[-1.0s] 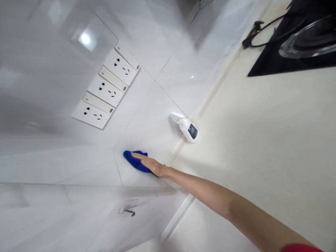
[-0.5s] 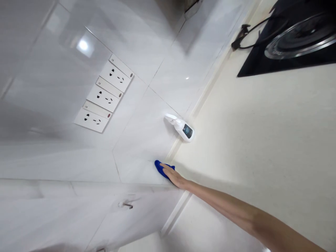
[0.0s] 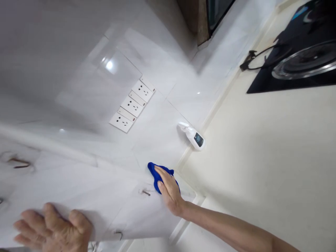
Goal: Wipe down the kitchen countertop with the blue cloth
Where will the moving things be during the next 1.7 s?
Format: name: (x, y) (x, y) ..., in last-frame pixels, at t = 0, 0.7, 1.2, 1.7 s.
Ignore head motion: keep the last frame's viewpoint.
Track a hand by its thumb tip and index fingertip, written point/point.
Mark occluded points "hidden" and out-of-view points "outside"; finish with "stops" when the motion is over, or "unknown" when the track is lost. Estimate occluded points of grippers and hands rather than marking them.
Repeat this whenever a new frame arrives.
blue cloth: (162, 178) (63, 144) outside (70, 129)
left hand: (80, 209)/(43, 206) (77, 210)/(45, 211) (79, 210)/(49, 209) (81, 210)/(48, 209)
right hand: (159, 184)/(155, 169) (63, 146)/(53, 132) outside (64, 122)/(57, 116)

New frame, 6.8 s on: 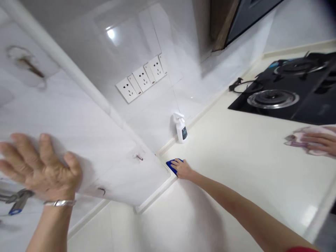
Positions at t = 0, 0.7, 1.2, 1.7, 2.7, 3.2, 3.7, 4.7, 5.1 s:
blue cloth: (175, 167) outside outside outside outside outside outside (131, 230) (131, 237)
right hand: (177, 172)/(169, 165) outside outside outside outside outside outside outside/(233, 247) outside/(232, 248)

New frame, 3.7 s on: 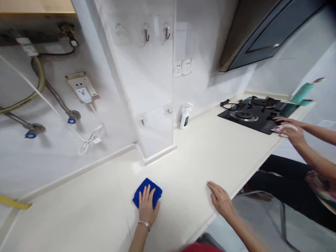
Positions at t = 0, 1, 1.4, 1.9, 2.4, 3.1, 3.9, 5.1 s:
blue cloth: (147, 195) (135, 176) (134, 178) (131, 165) (131, 156) (152, 189) (125, 214) (195, 204)
left hand: (157, 200)/(155, 189) (137, 176)/(139, 167) (140, 174)/(136, 167) (136, 160)/(134, 155) (136, 152)/(135, 149) (160, 186)/(157, 176) (135, 207)/(132, 197) (207, 210)/(202, 192)

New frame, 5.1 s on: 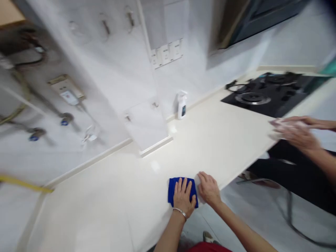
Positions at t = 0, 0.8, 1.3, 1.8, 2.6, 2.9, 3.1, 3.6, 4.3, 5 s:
blue cloth: (182, 193) outside (135, 196) (129, 177) (129, 150) (129, 151) (129, 156) (143, 175) (155, 209) outside
left hand: (193, 198)/(190, 182) (102, 241)/(92, 241) (141, 192)/(137, 183) (136, 173)/(134, 166) (134, 146)/(133, 143) (134, 147)/(133, 144) (134, 153)/(132, 148) (150, 172)/(147, 164) (166, 209)/(161, 193) outside

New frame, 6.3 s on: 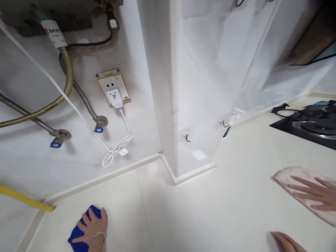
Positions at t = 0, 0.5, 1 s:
blue cloth: (86, 229) (107, 193) (150, 181)
left hand: (100, 208)/(89, 208) (118, 178)/(107, 181) (161, 179)/(155, 169)

